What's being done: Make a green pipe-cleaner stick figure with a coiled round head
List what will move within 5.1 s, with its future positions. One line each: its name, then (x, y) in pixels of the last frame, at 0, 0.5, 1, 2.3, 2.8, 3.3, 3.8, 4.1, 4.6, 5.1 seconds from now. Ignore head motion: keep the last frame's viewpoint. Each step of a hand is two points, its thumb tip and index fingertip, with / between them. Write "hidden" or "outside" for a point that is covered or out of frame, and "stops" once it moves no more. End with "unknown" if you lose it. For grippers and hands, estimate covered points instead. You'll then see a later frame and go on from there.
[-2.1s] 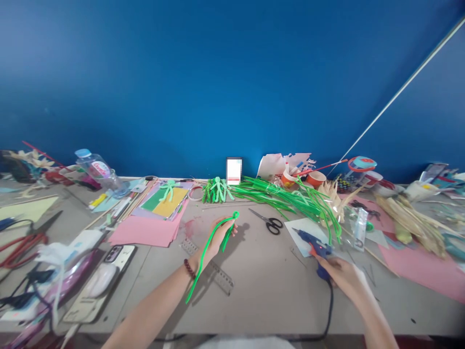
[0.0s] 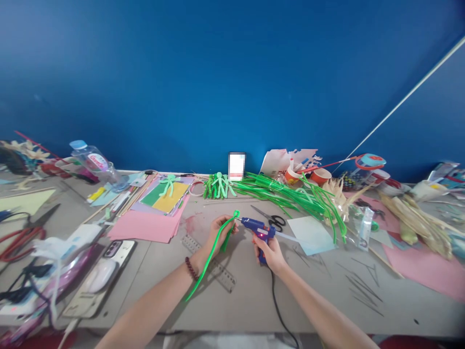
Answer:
right hand: (254, 235)/(254, 243) (254, 236)/(255, 246) (254, 237)/(254, 245) (256, 240)/(254, 241) (261, 235)/(254, 240) (262, 232)/(255, 238) stops

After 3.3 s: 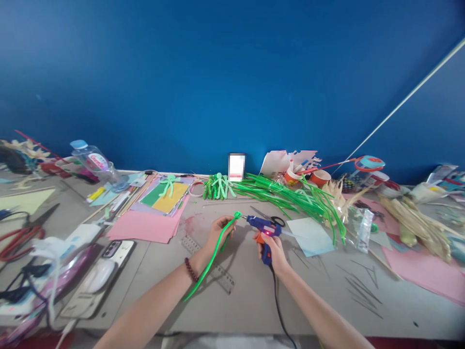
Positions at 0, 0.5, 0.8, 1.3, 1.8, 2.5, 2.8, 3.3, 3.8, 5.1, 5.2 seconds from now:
green pipe-cleaner figure with coiled head: (228, 225) (226, 221) (226, 221) (228, 222) (226, 224) (223, 213) (226, 207) stops
blue hot glue gun: (264, 229) (265, 229) (265, 229) (265, 229) (265, 227) (261, 219) (258, 214) stops
left hand: (238, 221)/(236, 225) (237, 217)/(238, 224) (236, 218)/(238, 225) (238, 221)/(239, 230) (236, 221)/(236, 225) (231, 210)/(233, 215) (236, 203)/(237, 209) stops
right hand: (262, 233)/(254, 239) (262, 233)/(254, 239) (262, 233)/(254, 239) (262, 234)/(254, 240) (263, 233)/(255, 238) (255, 223)/(249, 227) (254, 216)/(249, 222) (257, 214)/(253, 219) (254, 217)/(251, 224) (253, 217)/(256, 229) (253, 217)/(257, 230)

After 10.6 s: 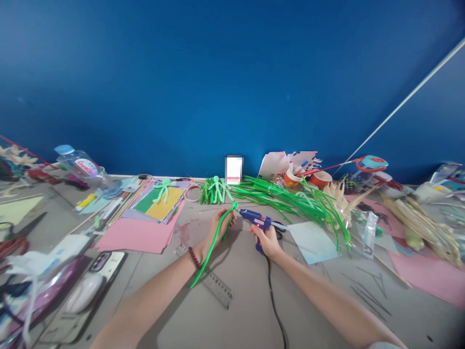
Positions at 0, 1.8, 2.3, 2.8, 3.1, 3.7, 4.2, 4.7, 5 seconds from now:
blue hot glue gun: (258, 220) (257, 220) (254, 225) (254, 225) (259, 221) (292, 225) (313, 237) (306, 239) (309, 241)
right hand: (252, 223)/(252, 232) (251, 225)/(251, 231) (247, 232)/(252, 241) (248, 231)/(250, 236) (254, 224)/(251, 230) (297, 220)/(286, 237) (317, 236)/(317, 259) (307, 237)/(311, 251) (255, 221)/(262, 232)

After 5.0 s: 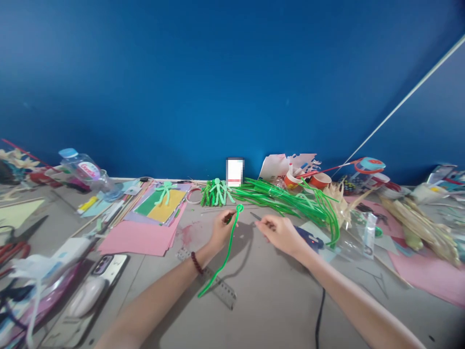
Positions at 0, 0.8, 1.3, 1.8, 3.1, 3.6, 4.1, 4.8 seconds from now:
right hand: (257, 222)/(264, 233) (243, 217)/(245, 218) (246, 215)/(246, 219) (249, 214)/(246, 217) (248, 217)/(245, 220) (249, 217)/(245, 219) (249, 216)/(245, 216) (246, 212)/(244, 211)

